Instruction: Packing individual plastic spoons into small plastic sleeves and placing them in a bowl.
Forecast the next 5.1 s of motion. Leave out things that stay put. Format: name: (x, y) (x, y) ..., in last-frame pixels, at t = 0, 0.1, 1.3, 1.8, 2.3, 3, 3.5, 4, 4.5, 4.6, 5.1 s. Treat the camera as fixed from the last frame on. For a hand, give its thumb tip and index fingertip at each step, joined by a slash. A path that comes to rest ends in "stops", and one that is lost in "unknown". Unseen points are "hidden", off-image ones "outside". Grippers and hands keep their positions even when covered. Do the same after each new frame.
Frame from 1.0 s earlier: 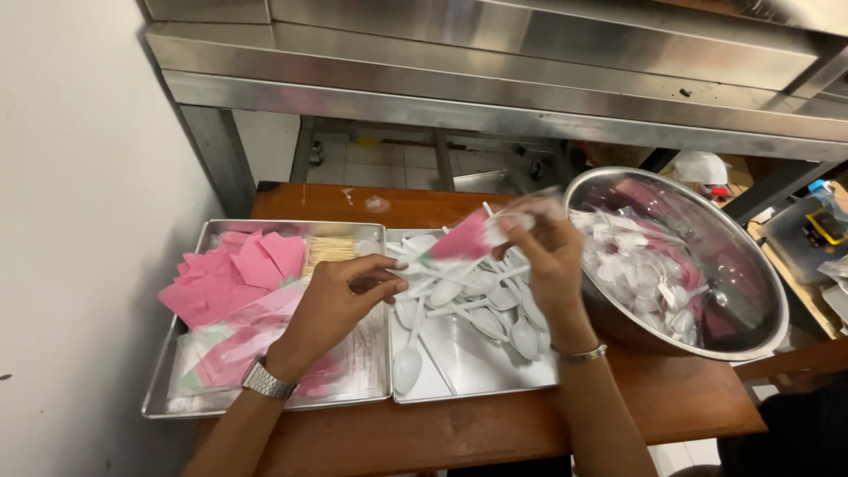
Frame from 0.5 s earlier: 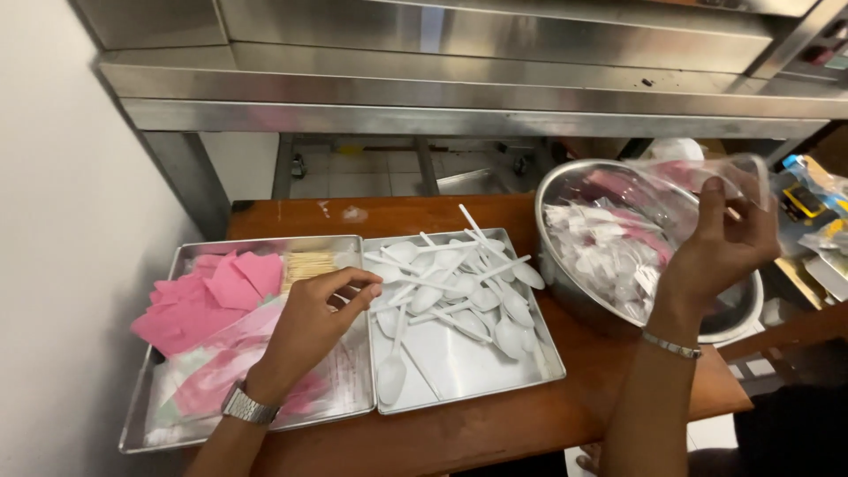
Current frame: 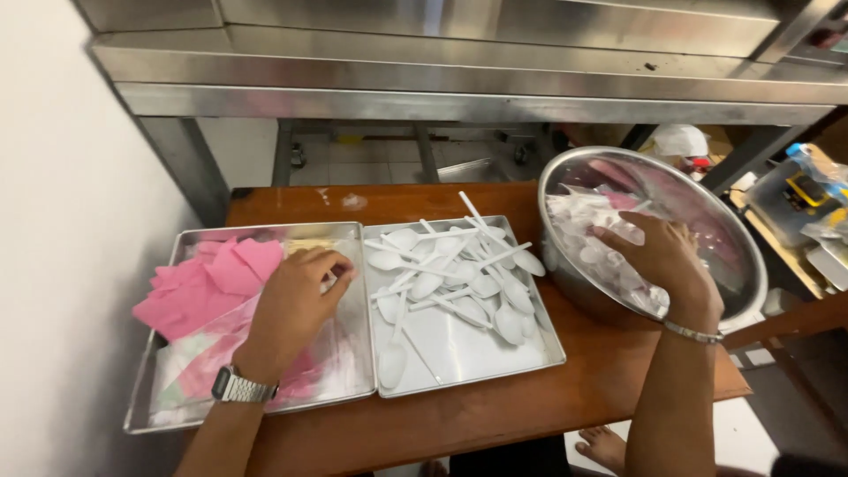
pink and clear sleeve with spoon inside: (628, 231) (610, 220) hidden hidden hidden hidden hidden hidden hidden hidden hidden
pink and clear plastic sleeve: hidden hidden hidden hidden (257, 351) (257, 285) (376, 262) (390, 270) (406, 300) (410, 306) (416, 319)
white plastic spoon: hidden hidden hidden hidden hidden hidden hidden (494, 261) (540, 191) (540, 192) (477, 214)
left hand: (355, 274)/(354, 274) (330, 278)/(326, 274) (264, 351)/(256, 323) (258, 311)/(263, 292) (258, 390)/(263, 360) (240, 275)/(246, 264) (379, 251)/(374, 241) (399, 267)/(397, 246) (424, 304)/(418, 280) (426, 314)/(423, 291) (430, 326)/(431, 303)
right hand: (594, 233)/(620, 218) (589, 226)/(603, 198) (448, 269)/(450, 269) (453, 266)/(453, 264) (455, 267)/(455, 267) (449, 286)/(449, 279) (457, 265)/(451, 259) (471, 260)/(466, 261) (499, 221)/(508, 205) (505, 220)/(519, 201) (471, 237)/(470, 222)

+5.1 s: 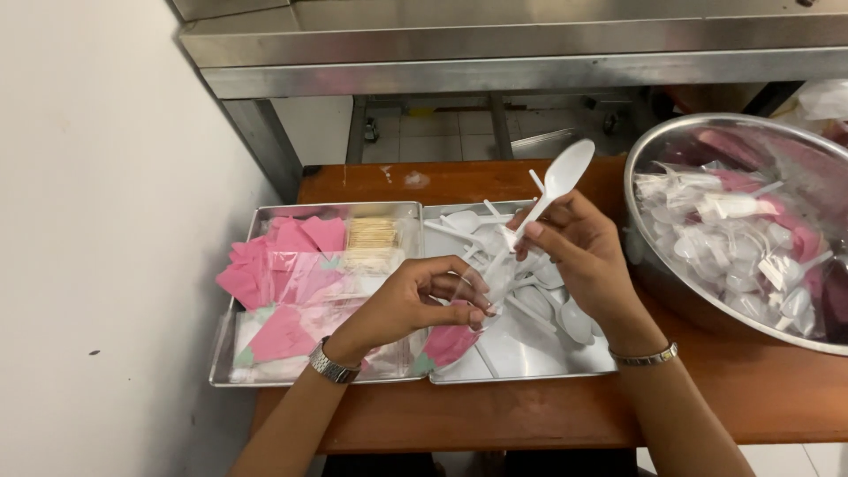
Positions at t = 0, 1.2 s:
white plastic spoon: (546, 197) (533, 240)
left hand: (483, 321)/(485, 294) (477, 302)/(490, 289)
right hand: (537, 223)/(537, 206) (549, 210)/(569, 190)

